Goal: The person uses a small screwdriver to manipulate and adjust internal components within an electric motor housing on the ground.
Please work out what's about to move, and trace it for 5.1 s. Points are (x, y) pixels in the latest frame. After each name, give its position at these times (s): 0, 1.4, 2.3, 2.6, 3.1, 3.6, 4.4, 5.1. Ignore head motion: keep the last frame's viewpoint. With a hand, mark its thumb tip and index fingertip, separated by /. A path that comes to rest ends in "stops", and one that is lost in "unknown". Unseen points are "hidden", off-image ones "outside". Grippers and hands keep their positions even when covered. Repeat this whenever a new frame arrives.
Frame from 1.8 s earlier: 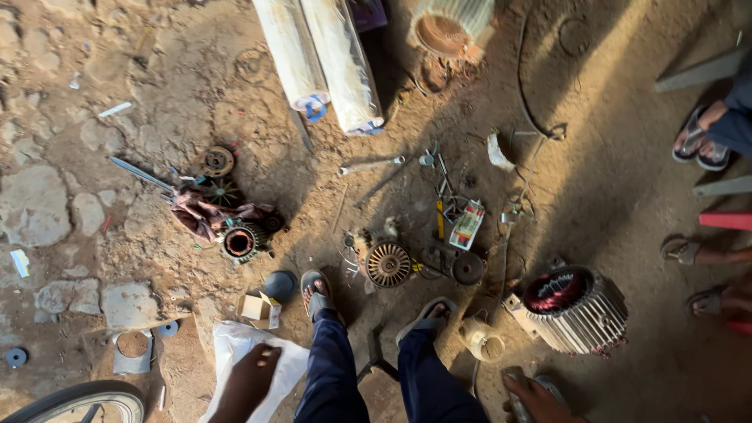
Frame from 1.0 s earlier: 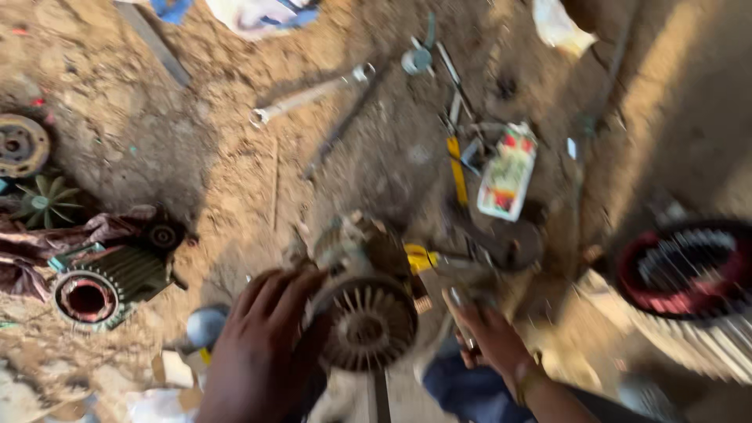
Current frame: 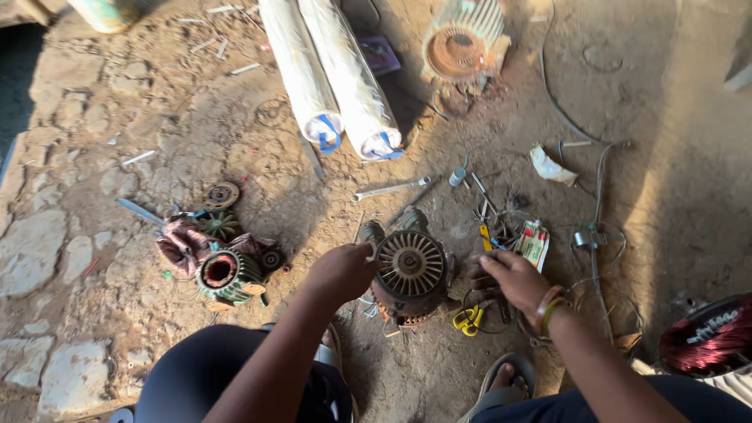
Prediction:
pump motor with finned impeller: (409, 267) (414, 249) (416, 246) (407, 256) (409, 255) (416, 245) (388, 253) (388, 253)
yellow-handled scissors: (471, 317) (471, 317) (471, 317) (457, 312) (461, 321) (462, 335) (491, 299) (484, 292)
left hand: (380, 264)/(371, 256) (423, 293)/(415, 230) (416, 291)/(420, 216) (405, 294)/(411, 226) (406, 299)/(416, 227) (413, 287)/(423, 218) (480, 309)/(464, 303) (467, 294)/(474, 305)
right hand: (485, 261)/(475, 262) (437, 267)/(437, 267) (484, 313)/(489, 315) (471, 301)/(478, 302) (467, 297)/(472, 311) (461, 312)/(458, 320) (512, 280)/(493, 282) (530, 273)/(504, 279)

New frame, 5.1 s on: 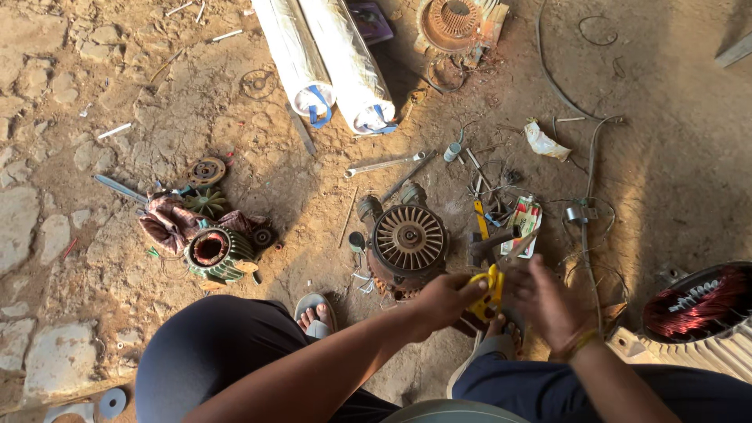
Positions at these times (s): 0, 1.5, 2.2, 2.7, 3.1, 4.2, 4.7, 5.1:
pump motor with finned impeller: (407, 242) (413, 236) (414, 233) stops
yellow-handled scissors: (493, 282) (463, 286) (461, 284) (461, 280) (458, 280) (484, 266) (476, 272) (472, 272)
left hand: (483, 283)/(487, 294) (416, 276)/(410, 201) (418, 274)/(407, 200) (416, 275)/(406, 201) (419, 276)/(405, 201) (428, 278)/(437, 204) (420, 278)/(433, 202) (426, 281)/(425, 198)
right hand: (541, 264)/(513, 270) (460, 292)/(460, 274) (459, 288)/(461, 271) (458, 286)/(459, 269) (455, 286)/(458, 270) (482, 276)/(477, 254) (475, 280)/(470, 258) (474, 283)/(469, 259)

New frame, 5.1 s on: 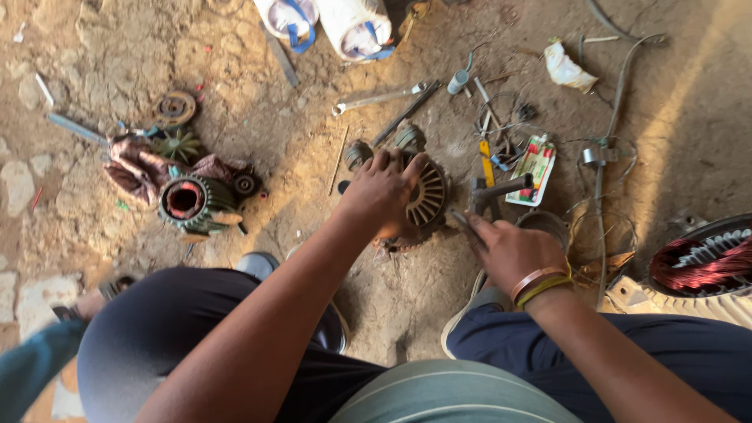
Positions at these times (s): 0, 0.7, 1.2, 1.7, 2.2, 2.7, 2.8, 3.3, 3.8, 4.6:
yellow-handled scissors: (475, 235) (472, 231) (471, 236) (504, 225) (478, 229) stops
left hand: (422, 246)/(422, 150) (419, 246)/(423, 150) (434, 233)/(405, 141) (421, 248)/(440, 162) (424, 240)/(414, 146) (425, 242)/(418, 148) (422, 245)/(420, 154) (443, 236)/(414, 146) (438, 245)/(423, 149) (434, 236)/(422, 148)
right hand: (476, 247)/(472, 219) (467, 237)/(459, 207) (474, 244)/(471, 217) (497, 234)/(496, 207) (474, 237)/(471, 211) (470, 236)/(466, 208) (473, 235)/(465, 207) (478, 235)/(474, 212) (470, 236)/(462, 206) (473, 235)/(467, 207)

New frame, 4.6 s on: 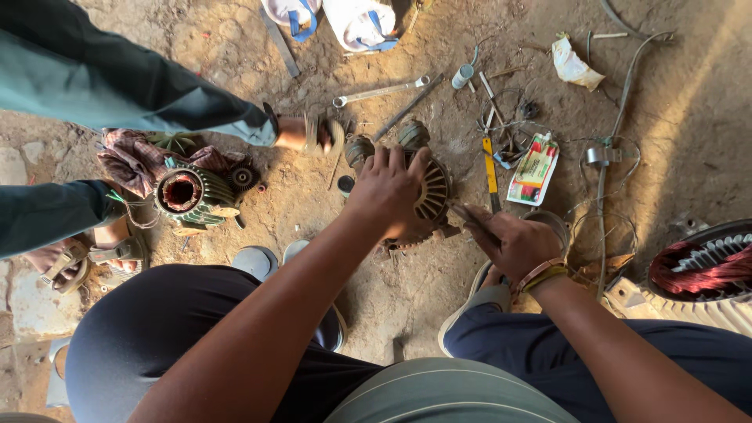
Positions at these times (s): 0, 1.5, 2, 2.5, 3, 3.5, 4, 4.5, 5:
yellow-handled scissors: (479, 229) (506, 244) (506, 251) (504, 229) (497, 229) (489, 225) (485, 245) (485, 254) (483, 254)
left hand: (433, 231)/(423, 141) (425, 231)/(432, 143) (427, 237)/(420, 140) (434, 243)/(420, 142) (441, 234)/(416, 140) (436, 242)/(426, 143) (424, 243)/(438, 146) (433, 242)/(420, 138) (432, 241)/(419, 142)
right hand: (472, 231)/(467, 202) (480, 230)/(468, 213) (483, 222)/(472, 225) (483, 217)/(482, 207) (470, 213)/(478, 212) (465, 215)/(470, 212) (457, 217)/(462, 226) (451, 219)/(459, 230) (452, 220)/(456, 230)

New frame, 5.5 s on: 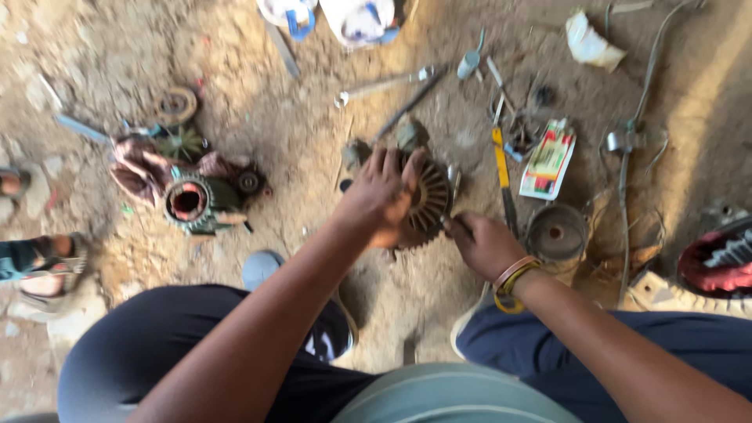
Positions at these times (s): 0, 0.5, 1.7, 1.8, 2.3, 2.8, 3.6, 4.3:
yellow-handled scissors: (479, 258) (475, 260) (494, 255) (496, 256) (479, 267) (478, 270) (509, 246) (475, 262)
left hand: (422, 243)/(416, 140) (426, 240)/(413, 141) (416, 240)/(409, 144) (421, 237)/(400, 144) (420, 242)/(419, 142) (421, 246)/(423, 141) (439, 222)/(384, 147) (411, 243)/(419, 137)
right hand: (446, 221)/(452, 229) (444, 219)/(454, 230) (464, 234)/(474, 238) (464, 232)/(477, 235) (451, 232)/(459, 240) (450, 229)/(456, 239) (479, 224)/(484, 220) (443, 225)/(453, 236)

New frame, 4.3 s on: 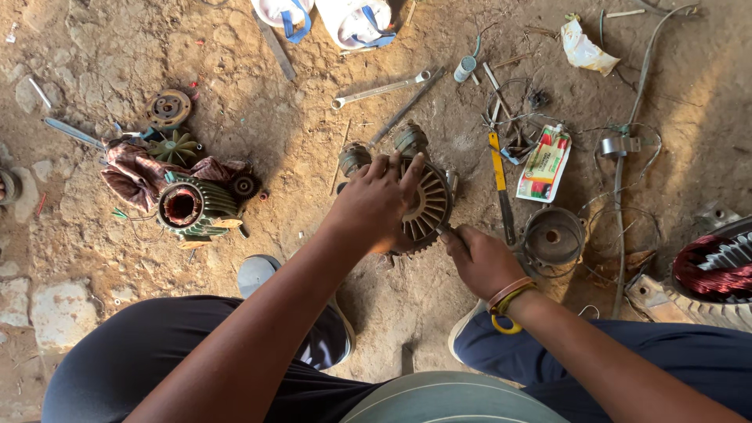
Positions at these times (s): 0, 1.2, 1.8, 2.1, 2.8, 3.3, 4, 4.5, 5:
yellow-handled scissors: (478, 275) (485, 278) (490, 285) (484, 284) (475, 278) (488, 282) (470, 288) (482, 295) (478, 295)
left hand: (413, 258)/(419, 151) (433, 250)/(405, 151) (425, 259)/(421, 151) (422, 257)/(421, 150) (421, 257)/(409, 150) (432, 243)/(386, 146) (413, 260)/(421, 148) (433, 241)/(389, 157) (411, 263)/(424, 153)
right hand: (445, 238)/(455, 248) (456, 242)/(459, 252) (461, 250)/(463, 256) (455, 248)/(457, 253) (449, 238)/(451, 245) (456, 249)/(456, 257) (445, 246)/(443, 245) (456, 249)/(459, 261) (448, 248)/(449, 255)

